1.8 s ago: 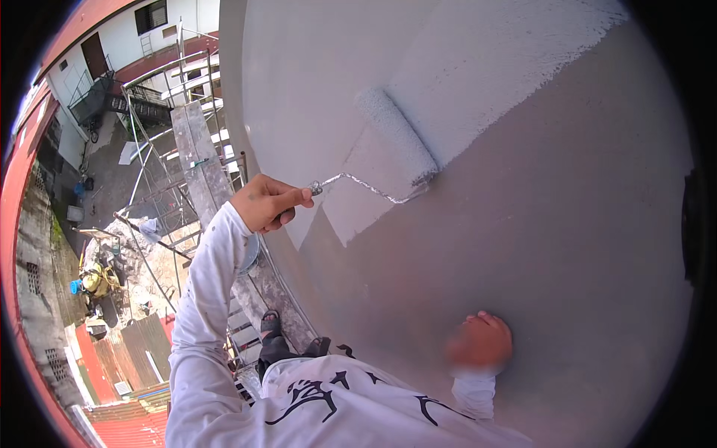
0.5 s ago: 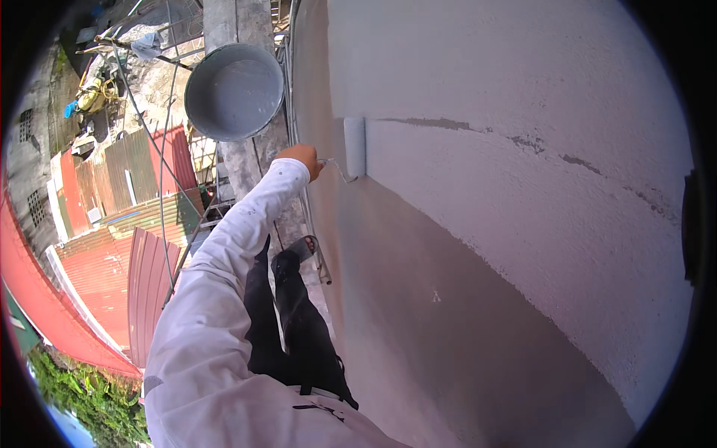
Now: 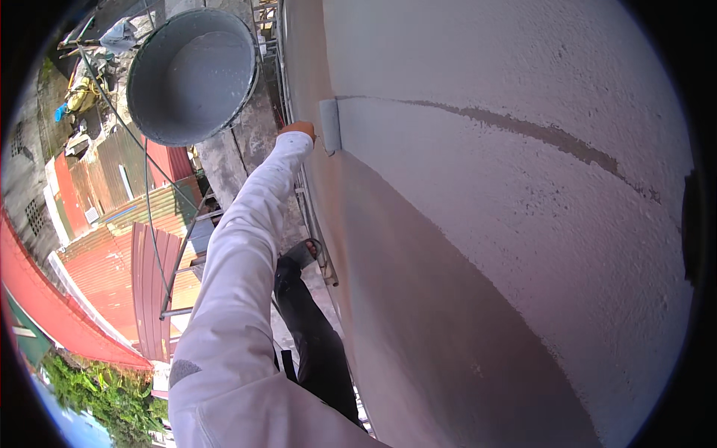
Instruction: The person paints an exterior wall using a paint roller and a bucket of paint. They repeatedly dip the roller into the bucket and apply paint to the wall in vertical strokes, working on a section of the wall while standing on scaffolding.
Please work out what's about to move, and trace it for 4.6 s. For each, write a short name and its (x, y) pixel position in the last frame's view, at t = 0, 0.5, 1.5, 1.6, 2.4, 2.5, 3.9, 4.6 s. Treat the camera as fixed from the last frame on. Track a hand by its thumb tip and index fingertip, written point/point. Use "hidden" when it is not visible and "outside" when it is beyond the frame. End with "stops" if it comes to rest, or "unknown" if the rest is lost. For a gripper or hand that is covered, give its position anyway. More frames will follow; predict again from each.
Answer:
paint roller: (329, 127) (347, 136) hidden hidden hidden hidden hidden hidden
left hand: (308, 138)/(304, 132) (323, 152)/(313, 146) unknown

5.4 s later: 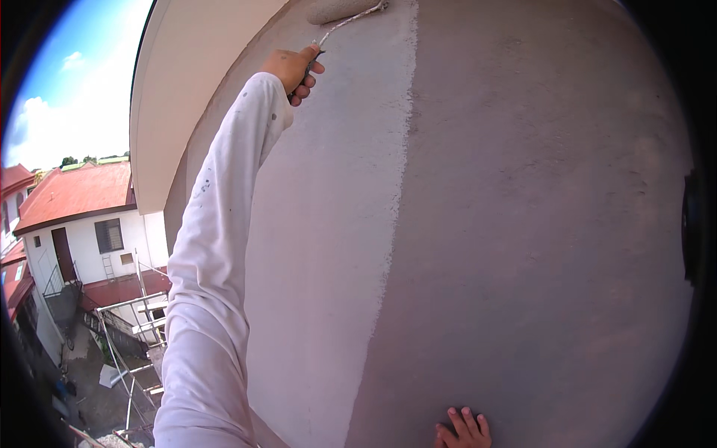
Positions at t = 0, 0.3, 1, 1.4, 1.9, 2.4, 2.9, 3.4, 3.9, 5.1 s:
paint roller: (345, 10) (340, 6) (314, 82) (298, 220) (292, 353) (292, 415) (296, 446) outside outside (311, 328)
left hand: (315, 45)/(316, 71) (314, 44)/(318, 69) (288, 151)/(296, 174) (270, 296)/(280, 310) (261, 399)/(265, 408) (271, 441)/(270, 446) outside outside outside (264, 380)/(260, 391)
right hand: (440, 432)/(442, 429) (441, 431)/(442, 427) (441, 431)/(444, 425) (453, 428)/(452, 415) (440, 422)/(446, 404) (422, 425)/(429, 407) unknown

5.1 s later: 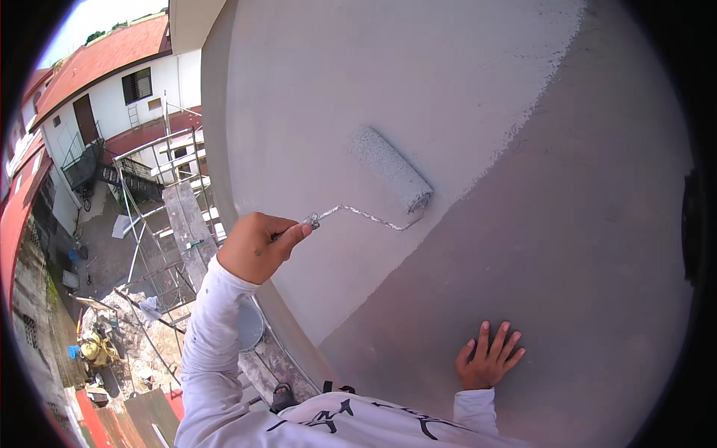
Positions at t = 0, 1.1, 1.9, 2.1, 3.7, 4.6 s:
paint roller: (393, 170) hidden (524, 28) (445, 119) (302, 330) (309, 328)

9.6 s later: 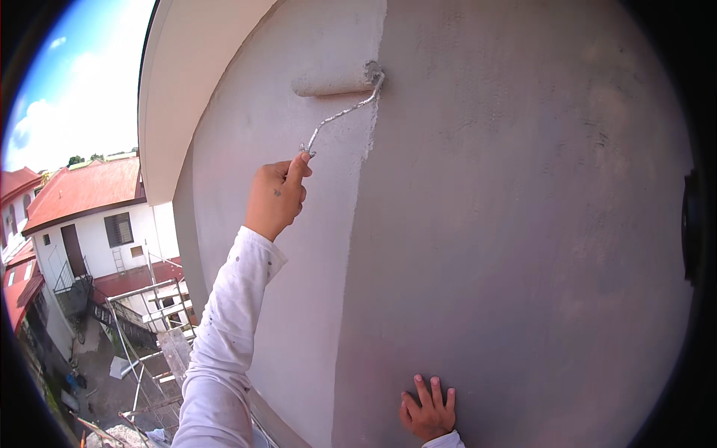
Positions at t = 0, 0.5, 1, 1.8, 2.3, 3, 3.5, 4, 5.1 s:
paint roller: (336, 80) outside (336, 83) (303, 356) (300, 405) (307, 441) outside (305, 442) (277, 391)
left hand: (307, 153)/(308, 181) outside/(346, 6) (312, 150)/(320, 173) (270, 398)/(273, 407) (281, 429)/(279, 434) outside outside outside (268, 409)/(264, 417)
right hand: (408, 403)/(410, 397) (404, 406)/(407, 394) (404, 401)/(405, 394) (401, 399)/(404, 391) (397, 397)/(404, 380) (378, 398)/(376, 383) unknown

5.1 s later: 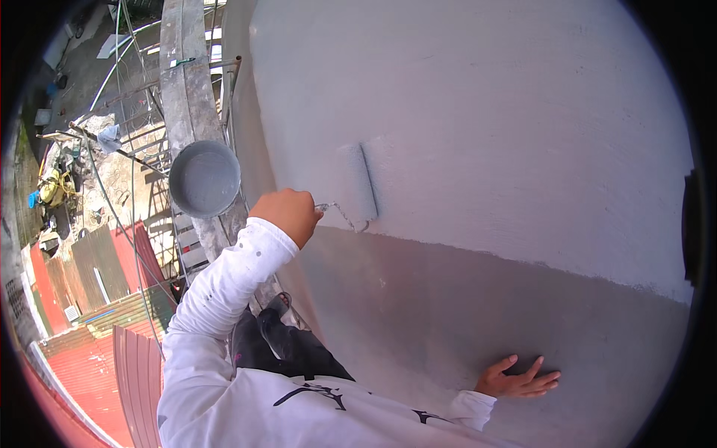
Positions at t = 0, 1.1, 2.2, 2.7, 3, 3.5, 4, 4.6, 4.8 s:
paint roller: (357, 184) (536, 179) (685, 189) hidden outside (163, 307) (168, 362) (214, 384) (216, 384)
left hand: (320, 213)/(300, 219) (426, 218)/(392, 212) (645, 211)/(604, 205) unknown
right hand: (520, 356)/(545, 357) (515, 357)/(536, 354) (508, 353)/(528, 349) (510, 353)/(529, 347) (510, 371)/(517, 359) (431, 352)/(426, 345) (371, 298)/(381, 303) (358, 291)/(371, 292) (358, 292)/(371, 292)

